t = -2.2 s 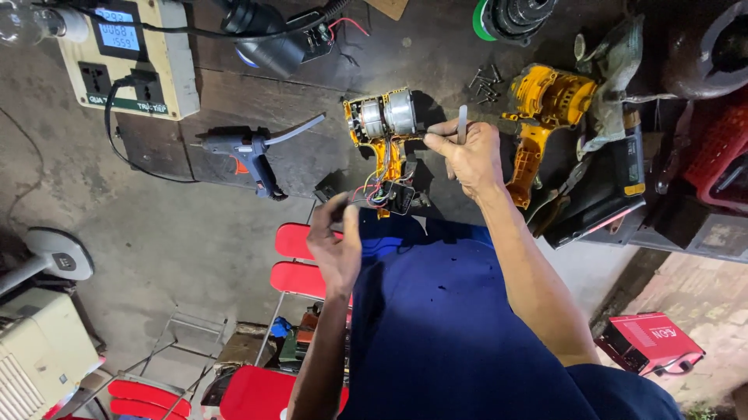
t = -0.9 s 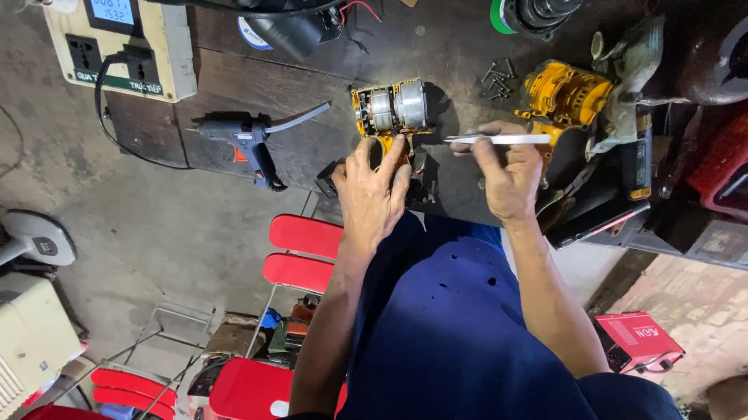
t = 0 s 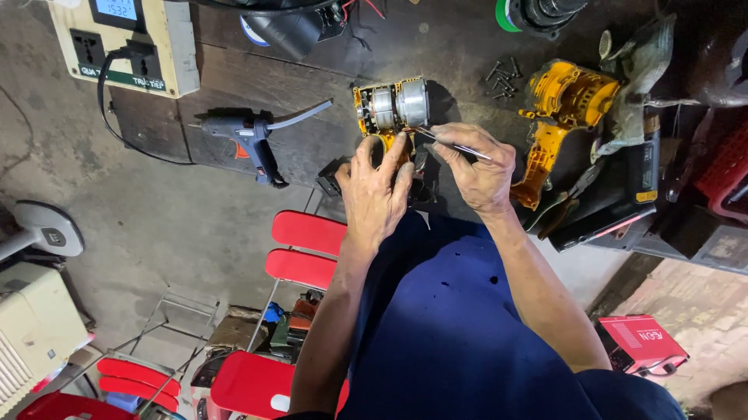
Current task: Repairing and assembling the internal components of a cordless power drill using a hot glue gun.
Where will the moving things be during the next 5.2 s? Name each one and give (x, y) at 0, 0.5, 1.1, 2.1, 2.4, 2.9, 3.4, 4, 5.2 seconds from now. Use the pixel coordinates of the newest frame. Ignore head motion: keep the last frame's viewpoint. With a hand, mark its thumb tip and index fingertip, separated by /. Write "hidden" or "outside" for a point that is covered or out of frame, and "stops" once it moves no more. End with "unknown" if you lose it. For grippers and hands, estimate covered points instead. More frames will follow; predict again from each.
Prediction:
left hand: (409, 166)/(402, 135) (410, 167)/(402, 135) (414, 165)/(399, 133) (419, 168)/(400, 135) (419, 168)/(400, 136) (420, 169)/(400, 136) (419, 169)/(403, 133) (423, 170)/(401, 132) (425, 175)/(400, 130)
right hand: (429, 140)/(437, 136) (426, 137)/(430, 136) (422, 141)/(424, 138) (436, 139)/(443, 135) (431, 142)/(438, 136) (433, 137)/(438, 134) (425, 142)/(423, 145) (436, 132)/(441, 127) (430, 130)/(436, 126)

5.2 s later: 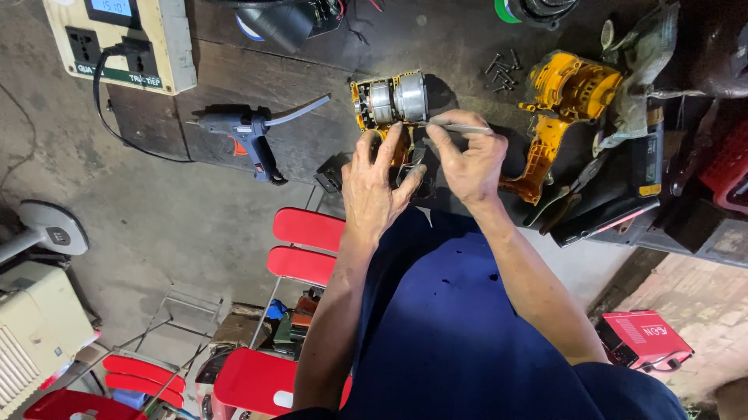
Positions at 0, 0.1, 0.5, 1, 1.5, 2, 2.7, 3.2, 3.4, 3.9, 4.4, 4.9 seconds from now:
metal tweezers: (458, 127) (464, 125) (461, 125) (460, 130) (459, 137) (438, 146) (468, 136) (470, 130) (467, 136) (458, 145) (502, 121) (453, 117)
right hand: (428, 124)/(434, 120) (433, 124)/(441, 120) (431, 124)/(440, 117) (427, 122)/(434, 119) (434, 131)/(441, 130) (424, 136)/(421, 138) (442, 129)/(448, 128) (440, 125)/(446, 124) (436, 129)/(441, 129) (433, 133)/(433, 137) (476, 114)/(473, 113) (430, 125)/(443, 137)

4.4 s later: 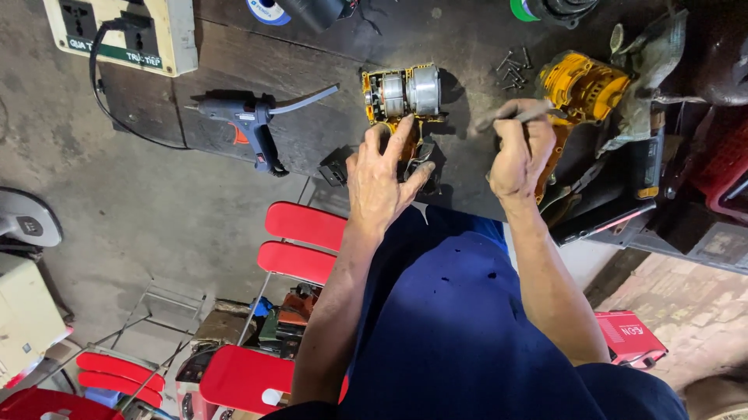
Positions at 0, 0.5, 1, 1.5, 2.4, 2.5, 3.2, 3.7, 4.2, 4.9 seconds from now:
metal tweezers: (514, 118) (462, 113) (450, 115) (449, 108) (483, 111) (486, 109) (509, 120) (471, 143) (455, 135) (463, 132)
left hand: (430, 167)/(408, 117) (430, 166)/(408, 118) (430, 169)/(409, 117) (429, 171)/(408, 118) (427, 171)/(407, 117) (428, 170)/(406, 116) (408, 168)/(398, 132) (417, 158)/(408, 124) (423, 162)/(407, 125) (425, 164)/(407, 123)
right hand: (489, 110)/(486, 109) (439, 120)/(451, 133) (444, 124)/(454, 133) (445, 125)/(454, 131) (459, 121)/(458, 121) (458, 120)/(456, 127) (478, 111)/(461, 124) (437, 139)/(447, 129) (428, 130)/(434, 120) (435, 126)/(441, 120)

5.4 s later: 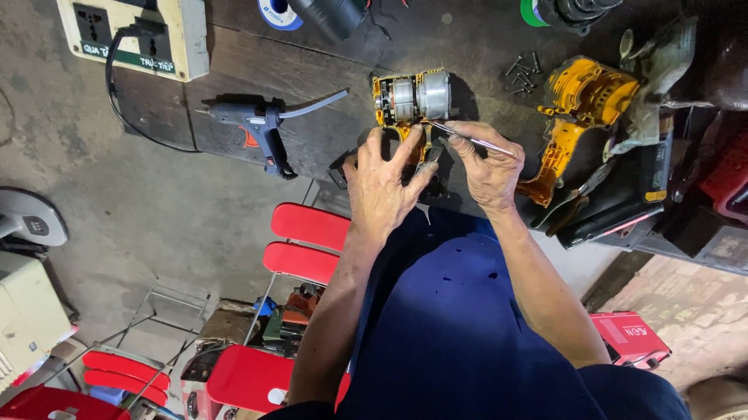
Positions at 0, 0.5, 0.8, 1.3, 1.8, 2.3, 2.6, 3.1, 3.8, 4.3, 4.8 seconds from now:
metal tweezers: (472, 138) (474, 139) (473, 139) (471, 142) (464, 143) (450, 146) (470, 141) (473, 139) (465, 138) (467, 136) (513, 140)
right hand: (445, 133)/(451, 126) (448, 133)/(454, 126) (445, 133)/(449, 125) (438, 132)/(442, 127) (433, 135)/(438, 130) (425, 136)/(428, 133) (443, 133)/(447, 130) (447, 131)/(451, 124) (438, 131)/(444, 124) (442, 128)/(449, 122) (493, 150)/(513, 153)

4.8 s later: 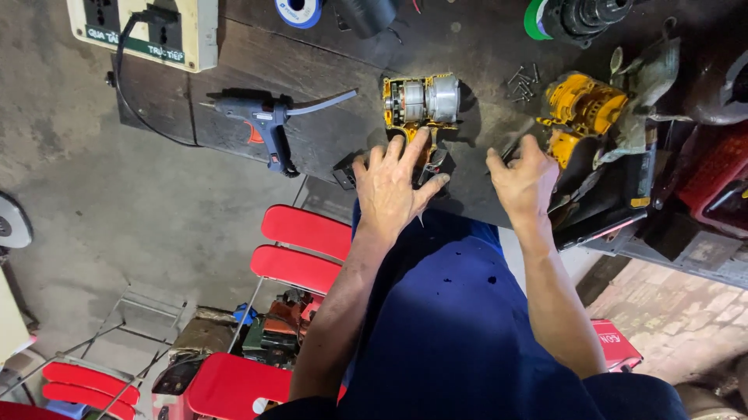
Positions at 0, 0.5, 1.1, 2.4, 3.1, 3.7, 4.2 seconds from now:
blue hot glue gun: (261, 112) (261, 112) (271, 130) (554, 192) (546, 150) (481, 148) (474, 148)
left hand: (443, 178)/(425, 130) (428, 165)/(425, 133) (415, 166)/(423, 136) (418, 159)/(422, 130) (420, 161)/(423, 130) stops
right hand: (494, 155)/(513, 158) (353, 272)/(362, 261) (256, 179)/(285, 159) (563, 199)/(545, 197) (532, 172)/(536, 170) (474, 163)/(489, 142) (469, 165)/(483, 142)

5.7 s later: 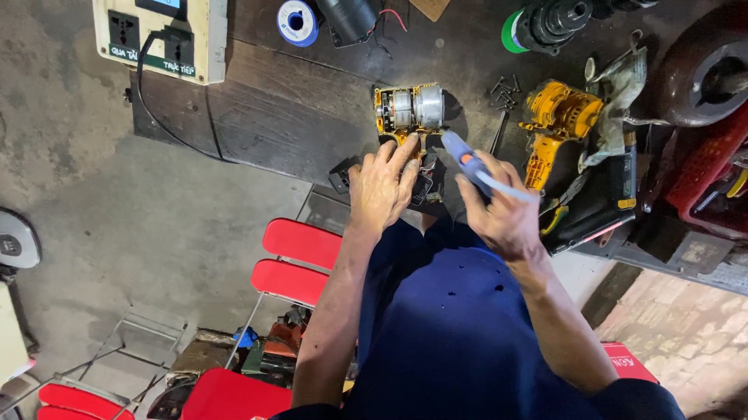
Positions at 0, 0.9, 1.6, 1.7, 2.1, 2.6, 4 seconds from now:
metal tweezers: (499, 134) (499, 134) (499, 134) (499, 134) (504, 133) (525, 148) (470, 156)
blue hot glue gun: (467, 160) (466, 181) (452, 175) (453, 174) stops
left hand: (414, 165)/(415, 137) (438, 190)/(414, 136) (405, 191)/(408, 139) (412, 192)/(409, 138) (436, 175)/(411, 133) (431, 179)/(413, 135) (428, 183)/(419, 134)
right hand: (461, 179)/(474, 157) (453, 196)/(483, 200) (440, 190)/(448, 223) (440, 192)/(455, 218) (484, 160)/(498, 163) (474, 158)/(489, 144) (434, 149)/(442, 153)

